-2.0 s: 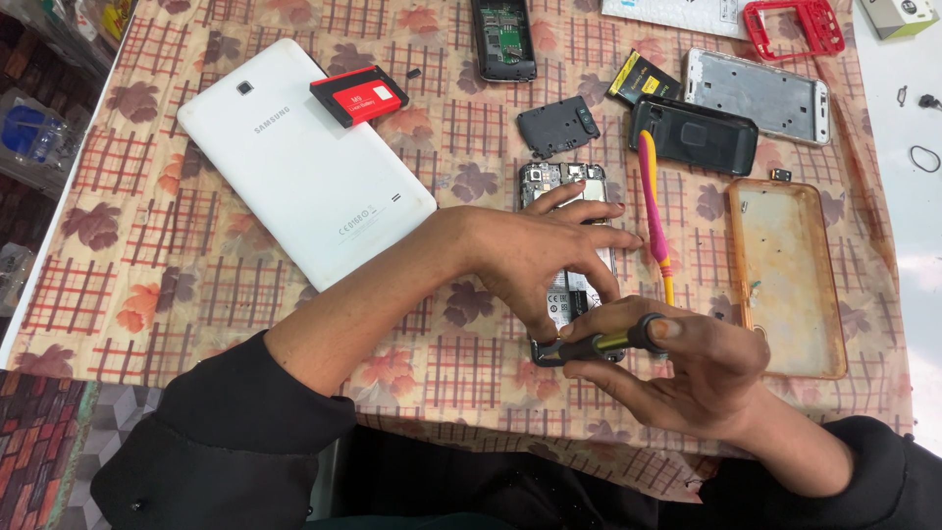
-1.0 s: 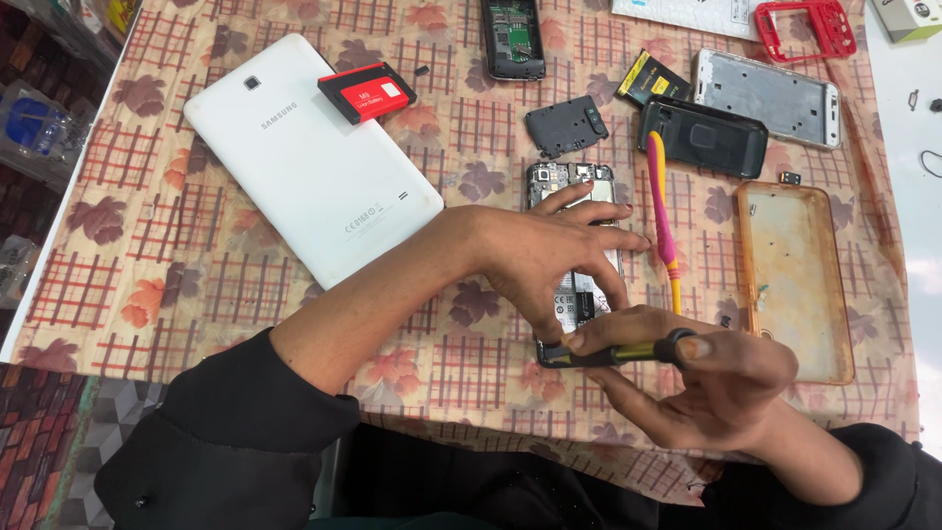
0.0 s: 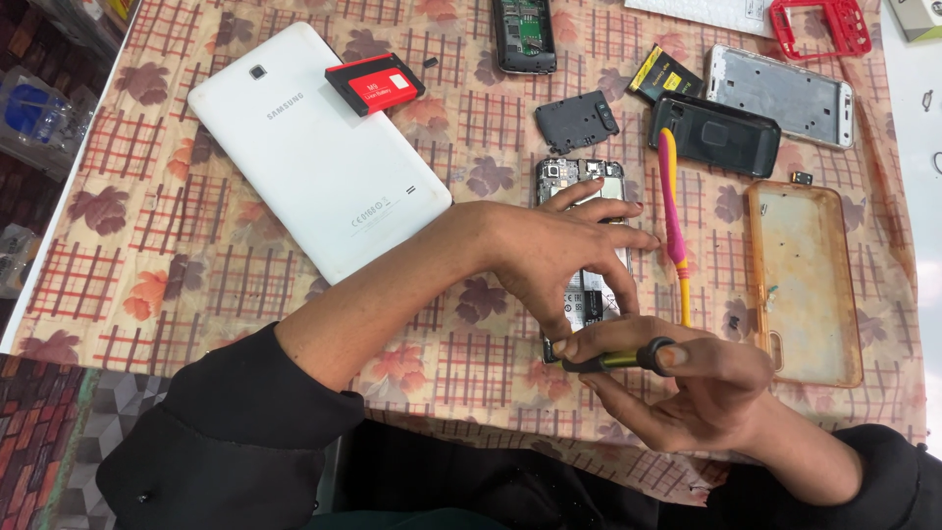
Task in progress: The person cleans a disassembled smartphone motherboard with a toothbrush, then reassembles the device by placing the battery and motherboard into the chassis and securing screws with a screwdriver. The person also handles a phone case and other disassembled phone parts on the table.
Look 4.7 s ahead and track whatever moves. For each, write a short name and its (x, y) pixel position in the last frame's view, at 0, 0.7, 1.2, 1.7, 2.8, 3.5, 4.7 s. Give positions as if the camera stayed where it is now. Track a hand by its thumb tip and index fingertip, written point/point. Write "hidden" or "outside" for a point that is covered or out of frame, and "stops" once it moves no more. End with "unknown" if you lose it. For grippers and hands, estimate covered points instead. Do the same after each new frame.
opened smartphone with exposed battery: (584, 264) (583, 265) (583, 266) (583, 266) (582, 266) (584, 267) (533, 289)
black and green screwdriver: (615, 359) (631, 358) (641, 349) (638, 347) (614, 363) (617, 383) (693, 241)
left hand: (536, 348)/(617, 329) (540, 346)/(621, 326) (541, 346)/(618, 327) (540, 344)/(617, 327) (535, 360)/(620, 329) (533, 354)/(624, 330) (577, 173)/(577, 107)
right hand: (643, 391)/(626, 335) (690, 372)/(617, 360) (695, 358)/(616, 352) (667, 371)/(613, 346) (602, 398)/(639, 349) (613, 416)/(651, 387) (673, 263)/(651, 249)

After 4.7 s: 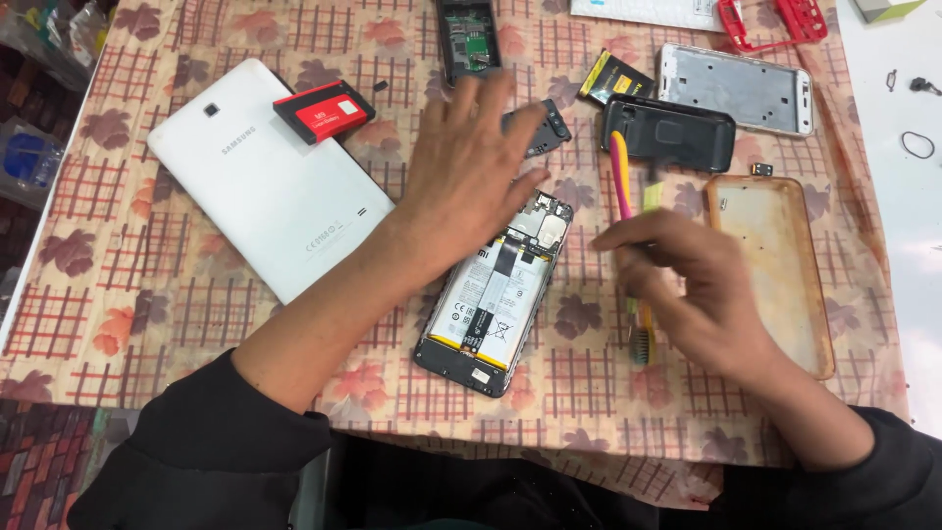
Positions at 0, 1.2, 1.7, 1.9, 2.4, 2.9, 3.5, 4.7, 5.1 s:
opened smartphone with exposed battery: (495, 294) (496, 340) (503, 304) (504, 308) (501, 311) (495, 318) (502, 310) stops
black and green screwdriver: (648, 236) (656, 189) (662, 190) (666, 192) (664, 188) (588, 280) (578, 265) hidden (683, 276)
black plastic motherboard cover: (533, 132) (606, 211) (612, 216) (620, 222) (616, 240) (564, 341) (569, 335) (571, 333) (576, 335)
left hand: (535, 175)/(529, 110) (590, 283)/(604, 185) (553, 359)/(677, 217) (531, 388)/(680, 235) (580, 125)/(591, 135) (545, 331)/(603, 226) (573, 334)/(619, 227) (565, 330)/(614, 225) (576, 335)/(612, 202)
right hand: (630, 259)/(607, 247) (618, 247)/(627, 170) (621, 253)/(642, 193) (632, 268)/(649, 199) (633, 285)/(636, 224) (615, 346)/(564, 306) (575, 398)/(564, 282) (572, 391)/(566, 277) (671, 302)/(629, 269)

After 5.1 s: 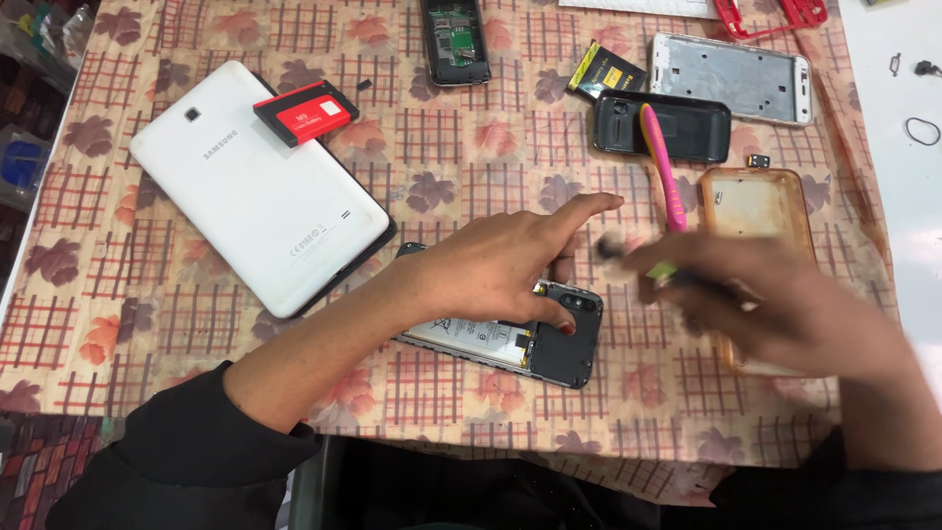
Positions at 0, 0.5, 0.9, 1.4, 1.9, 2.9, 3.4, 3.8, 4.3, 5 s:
black and green screwdriver: (670, 274) (817, 108) (828, 107) (829, 108) (832, 105) (694, 218) (678, 226) (677, 225) (679, 226) (677, 241)
left hand: (567, 335)/(600, 200) (545, 396)/(580, 309) (551, 388)/(590, 305) (547, 359)/(556, 301) (545, 358)/(550, 296) (535, 350)/(540, 294) stops
right hand: (659, 300)/(615, 268) (802, 126)/(819, 113) (811, 114)/(907, 67) (792, 132)/(907, 70) (795, 123)/(911, 72) (668, 251)/(764, 155) (657, 261)/(726, 179) (661, 256)/(728, 181) (662, 259)/(730, 183) (660, 267)/(736, 199)

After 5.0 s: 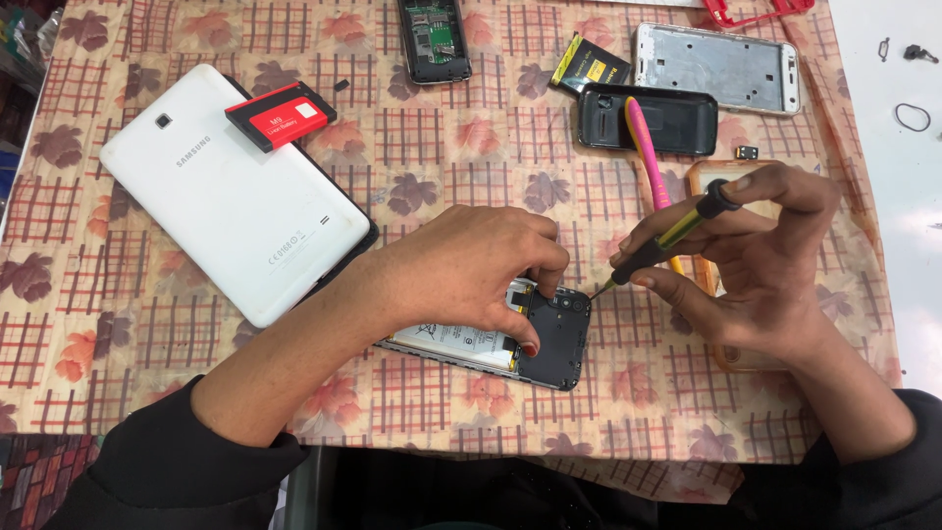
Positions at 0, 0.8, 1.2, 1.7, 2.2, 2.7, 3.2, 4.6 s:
black and green screwdriver: (667, 240) (651, 275) (643, 269) (645, 267) (859, 116) (791, 146) (788, 148) (637, 280)
left hand: (528, 356)/(533, 293) (523, 357)/(531, 296) (526, 356)/(533, 296) (523, 357)/(531, 296) (524, 355)/(531, 293) (529, 327)/(532, 297) (529, 326)/(531, 298) (533, 317)/(528, 300)
right hand: (651, 266)/(725, 197) (612, 307)/(690, 232) (632, 307)/(696, 236) (623, 300)/(705, 239) (793, 175)/(892, 54) (771, 187)/(834, 81) (770, 186)/(832, 79) (607, 310)/(694, 228)

